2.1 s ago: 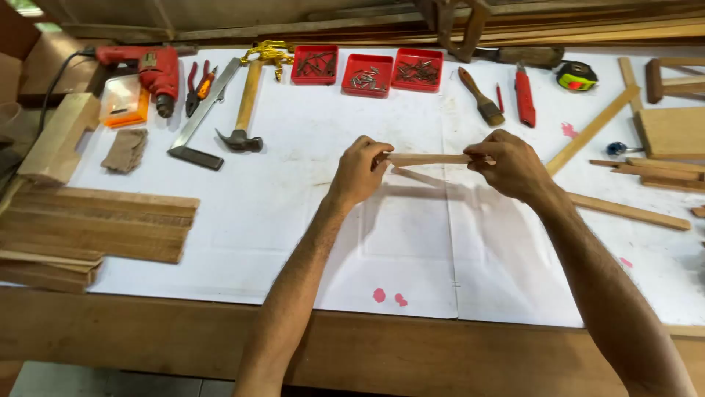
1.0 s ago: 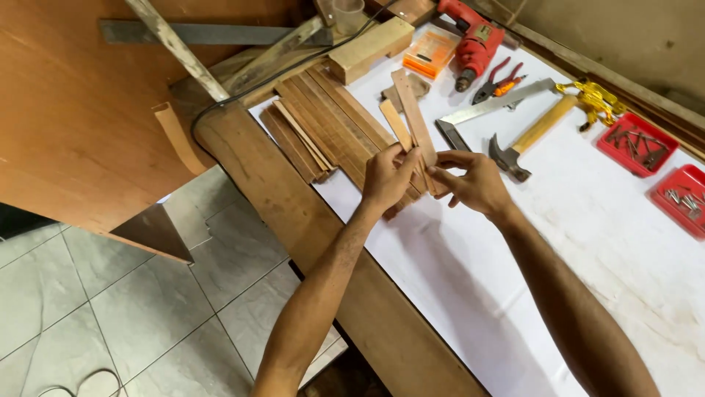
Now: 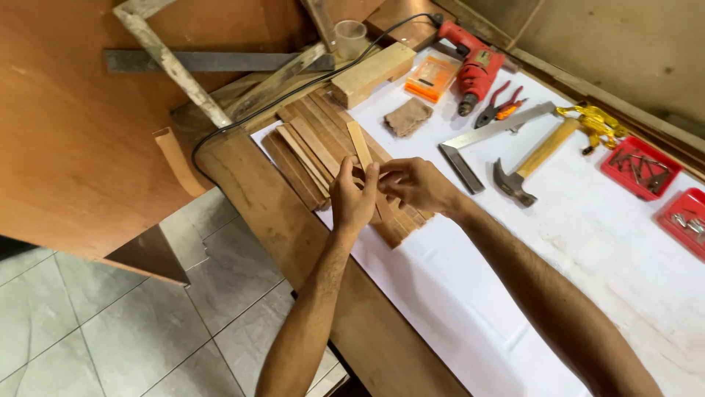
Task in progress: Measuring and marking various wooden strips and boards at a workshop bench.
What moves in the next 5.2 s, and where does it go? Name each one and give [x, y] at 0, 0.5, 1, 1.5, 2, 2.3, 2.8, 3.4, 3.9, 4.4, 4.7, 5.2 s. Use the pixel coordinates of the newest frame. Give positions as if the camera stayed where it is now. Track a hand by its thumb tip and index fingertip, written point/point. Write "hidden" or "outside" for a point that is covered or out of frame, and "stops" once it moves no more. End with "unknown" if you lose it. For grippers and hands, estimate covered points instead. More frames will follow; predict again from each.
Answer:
thin light wooden slat: [368, 169] [577, 248] outside outside outside outside outside hidden hidden hidden hidden hidden
left hand: [376, 164]/[367, 163] [585, 259]/[563, 250] outside outside outside outside outside outside outside outside outside outside
right hand: [382, 187]/[375, 173] [583, 271]/[575, 256] outside outside outside outside outside outside outside outside outside outside

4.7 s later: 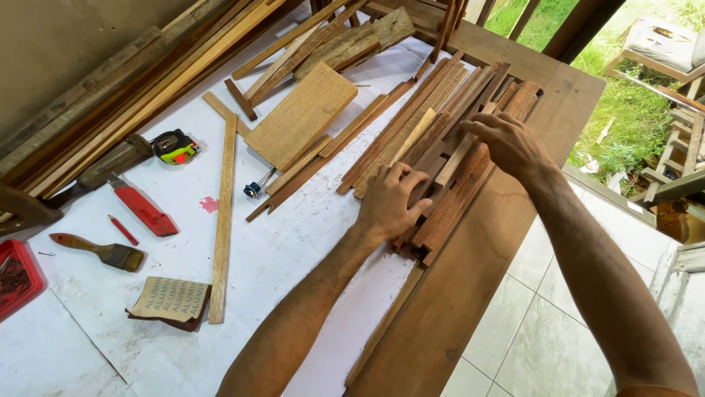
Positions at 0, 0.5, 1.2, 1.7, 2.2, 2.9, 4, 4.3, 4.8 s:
long dark wooden strips: [328, 154] [328, 154] [325, 169] [324, 184] [326, 186] [384, 146] [399, 124] stops
short yellow wooden slat: [354, 125] [354, 125] [354, 130] [344, 144] [344, 147] [415, 96] [335, 152] [314, 177] [291, 212]
short tan wooden stick: [298, 164] [298, 164] [298, 164] [298, 164] [298, 164] [298, 164] [296, 178] [302, 202] [283, 239]
left hand: [432, 204]/[425, 179] [393, 185]/[384, 170] [308, 200]/[297, 191] [311, 214]/[298, 203] [307, 219]/[301, 202] [360, 185]/[349, 179] [292, 202]/[278, 195] [290, 228]/[276, 221] [278, 274]/[264, 233]
right hand: [488, 129]/[460, 129] [423, 140]/[415, 139] [349, 154]/[334, 145] [346, 165]/[335, 160] [352, 170]/[333, 166] [411, 127]/[402, 126] [340, 174]/[321, 161] [333, 202]/[296, 187] [305, 227]/[282, 222]

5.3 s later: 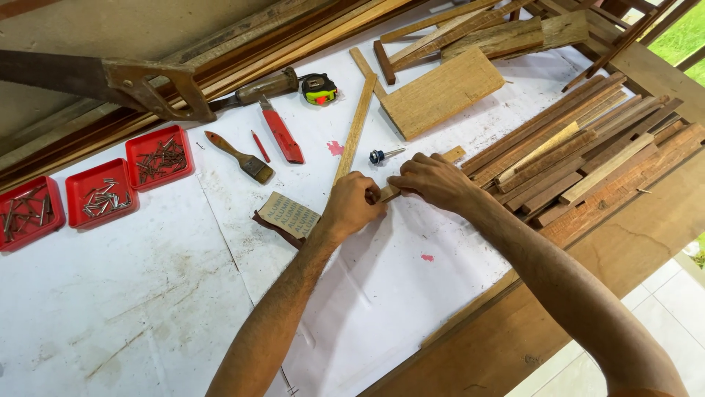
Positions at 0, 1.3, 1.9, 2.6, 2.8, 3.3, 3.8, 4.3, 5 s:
short yellow wooden slat: [419, 175] [537, 156] [535, 163] stops
short tan wooden stick: [393, 192] [517, 183] hidden hidden hidden hidden hidden hidden hidden
long light wooden strip: [351, 146] [351, 146] [348, 155] [425, 86] [493, 111] [579, 134] [567, 146] [565, 146] hidden
left hand: [384, 209]/[376, 198] [454, 201]/[453, 190] [340, 208]/[328, 206] [381, 166]/[383, 161] [441, 171]/[440, 168] [512, 178]/[497, 172] [516, 186]/[490, 177] [483, 204]/[466, 186] [393, 156]/[384, 148]
right hand: [403, 195]/[388, 183] [520, 175]/[494, 168] [408, 184]/[399, 168] [409, 138]/[404, 127] [468, 126]/[484, 112] [544, 136]/[575, 114] [533, 149]/[537, 149] [498, 183]/[502, 162] [445, 112]/[466, 119]

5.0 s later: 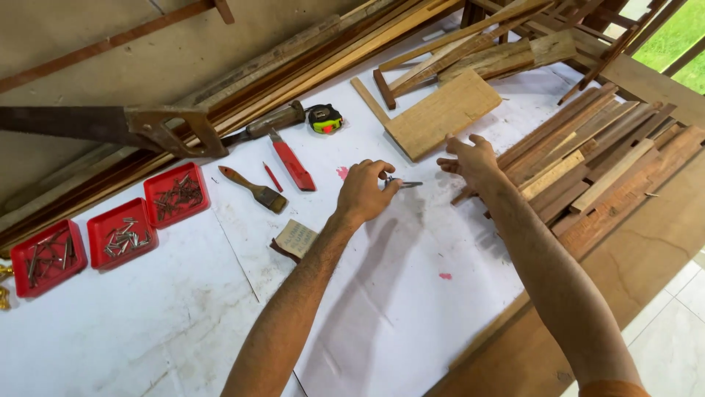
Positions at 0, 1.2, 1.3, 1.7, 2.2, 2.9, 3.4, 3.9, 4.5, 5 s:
wide light wooden board: [443, 114] [415, 130] [417, 133] [430, 138] [477, 134] [491, 134] [469, 138] stops
weathered rough wooden board: [507, 58] [510, 71] [513, 76] [502, 131] [506, 149] [516, 157] [500, 160] stops
bunch of long wooden sticks: [449, 51] [449, 51] [449, 51] [449, 51] [449, 51] [449, 51] [478, 46] [464, 61] [486, 71] [556, 171]
left hand: [401, 183]/[392, 175] [405, 129]/[390, 137] [407, 131]/[391, 138] [422, 134]/[406, 142] [482, 138]/[461, 115] [503, 174]/[482, 129] [427, 116]/[411, 71] [413, 115]/[410, 91] [445, 139]/[437, 121] [508, 218]/[492, 192]
right hand: [448, 135]/[470, 138] [497, 77]/[516, 90] [503, 80]/[509, 91] [523, 118]/[512, 133] [527, 134]/[542, 146] [534, 137]/[548, 143] [456, 81]/[464, 90] [436, 79]/[434, 87] [450, 87]/[460, 97] [537, 163]/[543, 170]

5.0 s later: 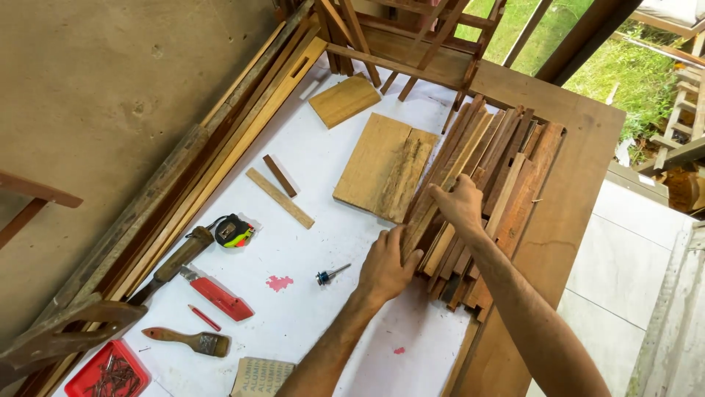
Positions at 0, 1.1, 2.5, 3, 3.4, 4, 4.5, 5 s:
wide light wooden board: [371, 162] [371, 162] [371, 162] [371, 162] [372, 165] [365, 170] [366, 176] [366, 176]
short flat pale wooden strip: [280, 198] [245, 194] [444, 204] [443, 224] stops
short dark wooden stick: [280, 175] [256, 178] [484, 187] [476, 182] stops
small yellowish wooden board: [345, 100] [345, 100] [345, 100] [345, 100] [345, 100] [345, 100] [330, 98] [348, 151]
left hand: [421, 254]/[400, 227] [275, 213]/[253, 207] [425, 234]/[429, 220] [404, 229]/[405, 222] [381, 242]/[365, 194] [344, 176]/[328, 158] [328, 139]/[301, 121] [354, 193]/[332, 172]
right hand: [430, 186]/[438, 187] [263, 194]/[270, 175] [471, 196]/[476, 204] [440, 218]/[449, 230] [389, 191]/[401, 154] [338, 136]/[359, 108] [326, 120]/[346, 93] [380, 133]/[384, 122]

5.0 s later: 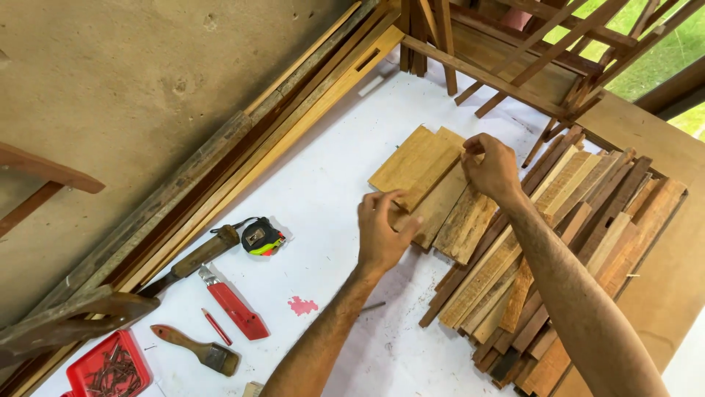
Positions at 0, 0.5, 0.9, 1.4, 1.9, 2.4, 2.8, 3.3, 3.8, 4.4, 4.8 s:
wide light wooden board: [436, 198] [422, 212] [429, 214] [426, 205] [406, 213] [406, 213] [406, 213] [406, 213] [406, 213] hidden hidden
small yellowish wooden board: [415, 168] [433, 174] [446, 177] [444, 172] [444, 172] [444, 172] [444, 172] [444, 172] hidden hidden hidden
blue router bit: [369, 308] [369, 308] [369, 308] [369, 308] [369, 308] [304, 294] [230, 275] [203, 292] [203, 292] [203, 292] hidden
folded sandpaper: [253, 390] [253, 390] [253, 390] [253, 390] [253, 390] [253, 390] [253, 390] outside outside outside outside
left hand: [425, 221]/[401, 191] [425, 251]/[404, 201] [420, 251]/[408, 212] [450, 257]/[439, 239] [328, 275]/[324, 269] [283, 336]/[274, 322] [221, 324]/[199, 305] outside/[233, 388] outside outside outside
right hand: [462, 157]/[467, 146] [445, 169]/[460, 143] [464, 175]/[485, 156] [453, 206]/[474, 170] [373, 287]/[368, 259] [297, 310]/[305, 294] [226, 287]/[240, 274] [249, 377]/[250, 348] outside outside outside

